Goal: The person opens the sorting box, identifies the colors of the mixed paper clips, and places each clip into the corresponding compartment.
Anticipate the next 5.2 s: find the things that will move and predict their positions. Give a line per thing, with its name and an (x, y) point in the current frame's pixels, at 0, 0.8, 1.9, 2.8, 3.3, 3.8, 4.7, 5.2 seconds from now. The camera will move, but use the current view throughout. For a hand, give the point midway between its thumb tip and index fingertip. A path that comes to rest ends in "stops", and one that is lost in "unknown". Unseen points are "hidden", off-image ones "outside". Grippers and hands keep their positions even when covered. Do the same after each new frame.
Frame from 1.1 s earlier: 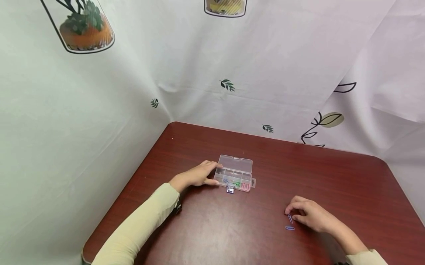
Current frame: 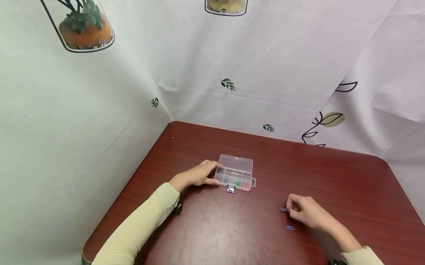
blue paper clip: (284, 210) (271, 198) (255, 186) (240, 179) (231, 177) (228, 179) hidden hidden
right hand: (289, 213) (272, 199) (257, 186) (241, 178) (231, 176) (228, 175) (256, 181) (271, 189)

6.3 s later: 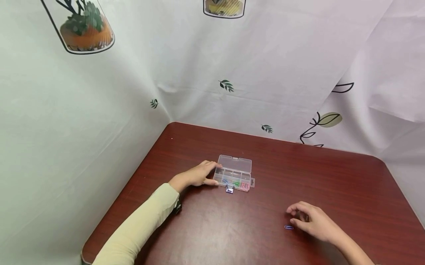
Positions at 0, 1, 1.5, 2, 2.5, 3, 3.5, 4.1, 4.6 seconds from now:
blue paper clip: (288, 227) (288, 227) (289, 228) (283, 218) (269, 201) (252, 186) (239, 180) (232, 180) (230, 179)
right hand: (289, 220) (292, 231) (293, 232) (285, 223) (270, 203) (252, 188) (239, 179) (231, 178) (230, 176)

